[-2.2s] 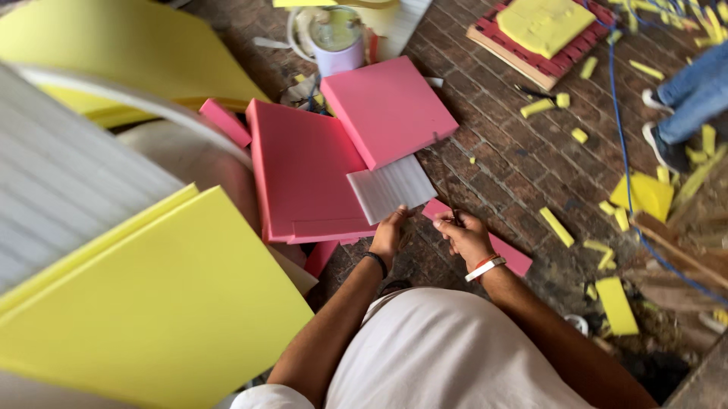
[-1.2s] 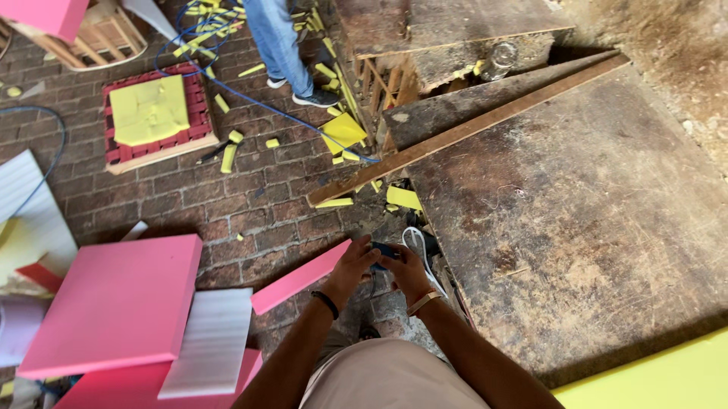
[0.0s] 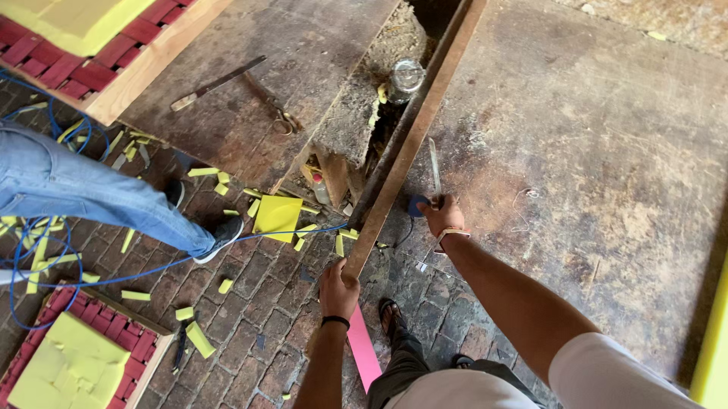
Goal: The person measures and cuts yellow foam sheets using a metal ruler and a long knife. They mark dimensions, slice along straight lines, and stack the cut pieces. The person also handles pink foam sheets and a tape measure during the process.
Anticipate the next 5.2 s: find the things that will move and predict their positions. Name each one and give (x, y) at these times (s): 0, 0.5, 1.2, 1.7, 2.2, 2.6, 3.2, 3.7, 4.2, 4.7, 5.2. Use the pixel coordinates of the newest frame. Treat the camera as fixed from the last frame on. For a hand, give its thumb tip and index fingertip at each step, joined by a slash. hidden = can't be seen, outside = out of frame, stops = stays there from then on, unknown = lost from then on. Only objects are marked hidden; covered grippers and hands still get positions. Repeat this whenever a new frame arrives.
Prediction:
long flat steel blade: (435, 173) (445, 204) (445, 204) (445, 204) hidden hidden hidden hidden hidden hidden hidden
blue tape measure: (419, 206) (424, 220) (424, 220) (424, 220) hidden hidden hidden hidden hidden hidden hidden
long wooden plank: (407, 153) (416, 150) (482, 167) (482, 167) hidden hidden hidden hidden hidden hidden hidden
narrow yellow foam panel: (714, 341) (714, 341) (714, 341) outside outside outside outside outside stops
left hand: (352, 276)/(344, 257) (397, 235)/(396, 220) (527, 269)/(532, 258) (618, 339)/(626, 332) outside outside outside outside outside outside outside
right hand: (417, 205)/(437, 203) (458, 211)/(467, 201) outside/(674, 404) outside outside outside outside outside outside outside outside

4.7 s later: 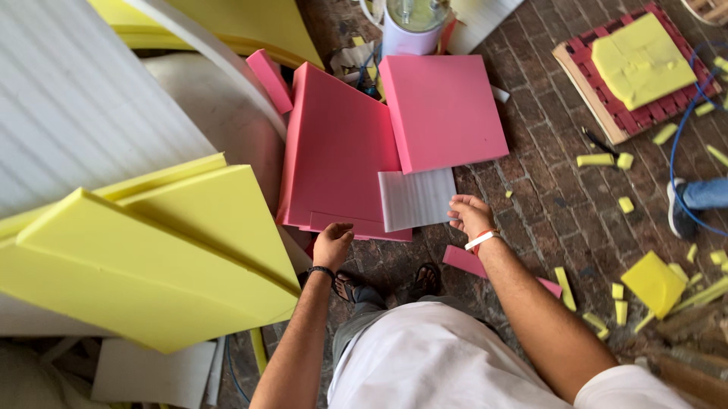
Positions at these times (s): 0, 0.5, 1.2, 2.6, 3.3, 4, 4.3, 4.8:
long white foam strip: (210, 51) (210, 51) (210, 51) (210, 51) (210, 51) outside outside outside
left hand: (351, 233)/(350, 226) (374, 239)/(371, 231) (416, 234)/(412, 227) (280, 119)/(279, 118) (197, 66)/(197, 70) (180, 52)/(146, 69) (176, 61)/(144, 83) (232, 34)/(231, 35)
right hand: (451, 202)/(452, 198) (473, 192)/(473, 188) (533, 209)/(533, 205) (377, 71)/(376, 70) outside outside outside outside

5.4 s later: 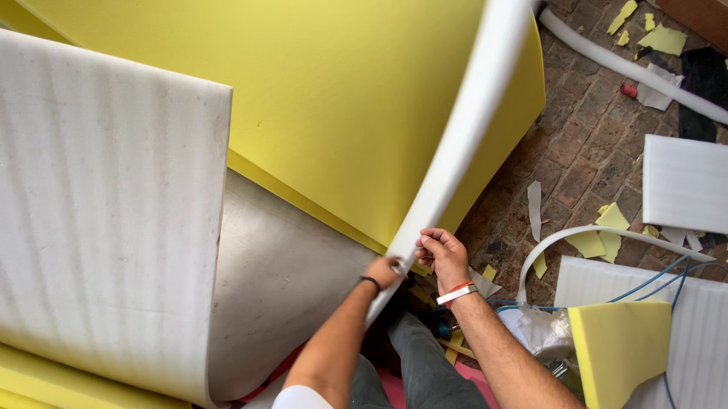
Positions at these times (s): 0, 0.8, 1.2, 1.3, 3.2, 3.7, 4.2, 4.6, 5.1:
long white foam strip: (453, 159) (656, 306) (656, 306) (656, 306) (656, 306) (656, 306) hidden hidden hidden
large yellow foam sheet: (313, 85) (331, 39) outside outside outside outside outside hidden outside
left hand: (406, 274)/(405, 256) (377, 128)/(383, 136) (547, 152)/(534, 152) (516, 148)/(517, 147) unknown
right hand: (427, 237)/(423, 233) (403, 222)/(388, 220) (586, 153)/(536, 131) (618, 129)/(592, 119) (226, 171)/(232, 171) outside outside unknown

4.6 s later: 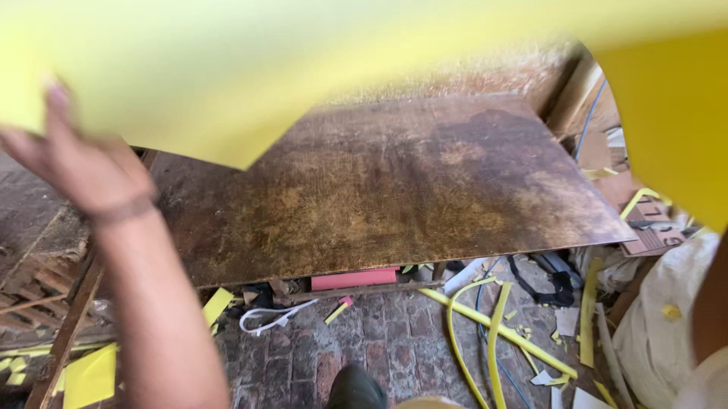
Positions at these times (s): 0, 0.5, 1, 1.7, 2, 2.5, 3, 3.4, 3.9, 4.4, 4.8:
long flat steel blade: hidden hidden hidden hidden hidden (157, 223) (157, 223) (167, 226) (123, 222) (196, 214) (216, 212)
blue tape measure: (135, 256) (135, 256) (135, 256) (135, 256) (135, 256) (135, 256) (151, 255) (163, 254) (173, 252) (184, 250) (194, 248)
large yellow foam sheet: (364, 51) (377, 138) (376, 136) (125, 126) stops
left hand: (64, 92)/outside (289, 267)/(285, 270) (300, 267)/(290, 272) (278, 297)/(277, 297) (232, 299)/(233, 298) (156, 289)/(146, 288) (176, 259)/(161, 262) (178, 267)/(176, 265) (143, 235)/(150, 237) (206, 237)/(215, 241) (216, 242)/(229, 242)
right hand: outside/(723, 143) (490, 242)/(493, 250) (482, 253)/(486, 255) (412, 254)/(408, 265) (353, 246)/(350, 254) (249, 258)/(248, 265) (230, 253)/(230, 259) (227, 247)/(229, 257) (226, 253)/(228, 260) (210, 256)/(213, 255) (228, 253)/(228, 269)

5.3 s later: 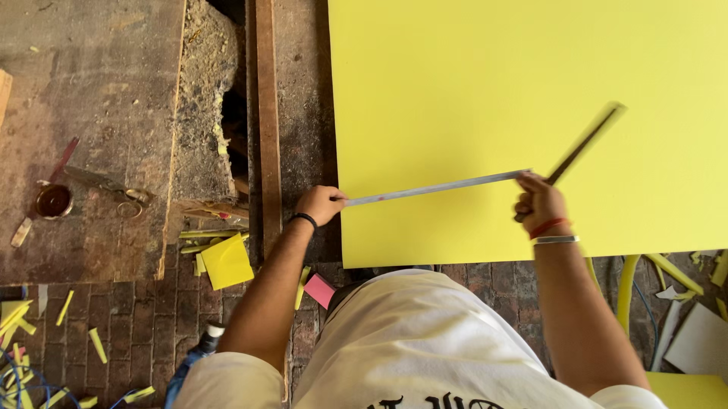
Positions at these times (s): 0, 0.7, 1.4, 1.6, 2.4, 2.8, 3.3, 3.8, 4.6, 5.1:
long flat steel blade: (578, 151) (566, 159) (530, 153) (528, 156) (499, 224) (493, 241) (488, 233) (514, 190) (471, 73) (475, 72)
blue tape measure: (336, 202) (329, 204) (332, 199) (332, 199) (332, 201) (331, 203) (329, 196) (320, 118) (317, 48) (318, 51)
left hand: (347, 203)/(346, 200) (334, 203)/(335, 201) (339, 199)/(339, 197) (338, 199)/(339, 197) (335, 201)/(339, 199) (334, 202)/(336, 200) (330, 198)/(331, 198) (326, 123)/(324, 122) (320, 67)/(321, 68) (320, 70)/(321, 70)
right hand: (522, 173)/(524, 174) (510, 188)/(516, 187) (482, 190)/(487, 189) (481, 191)/(487, 190) (496, 266)/(499, 251) (496, 281)/(502, 261) (495, 280)/(499, 261) (500, 236)/(507, 229) (469, 129)/(474, 121) (476, 128)/(481, 111)

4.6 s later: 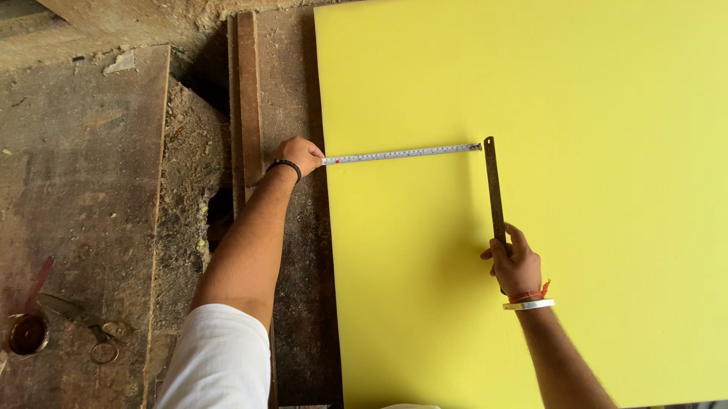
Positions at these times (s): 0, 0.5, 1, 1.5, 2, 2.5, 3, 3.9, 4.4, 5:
long flat steel blade: (496, 195) (499, 193) (494, 199) (556, 249) (577, 206) (640, 192) (652, 179) (681, 223) (695, 302) (683, 347)
blue tape measure: (316, 160) (316, 163) (316, 163) (392, 137) (451, 147) (446, 147) (444, 148) (445, 161) (462, 287) (469, 292)
left hand: (322, 161)/(323, 160) (322, 164)/(322, 163) (320, 166)/(322, 164) (396, 137)/(398, 136) (451, 144)/(453, 148) (447, 147)/(448, 149) (448, 148)/(445, 148) (453, 161)/(451, 160) (463, 286)/(464, 286) (471, 290)/(471, 290)
right hand: (492, 241)/(498, 228) (500, 237)/(505, 217) (500, 239)/(501, 220) (546, 303)/(560, 280) (577, 257)/(585, 233) (637, 238)/(644, 217) (652, 226)/(659, 205) (683, 273)/(688, 252) (678, 350)/(686, 340) (683, 400)/(685, 379)

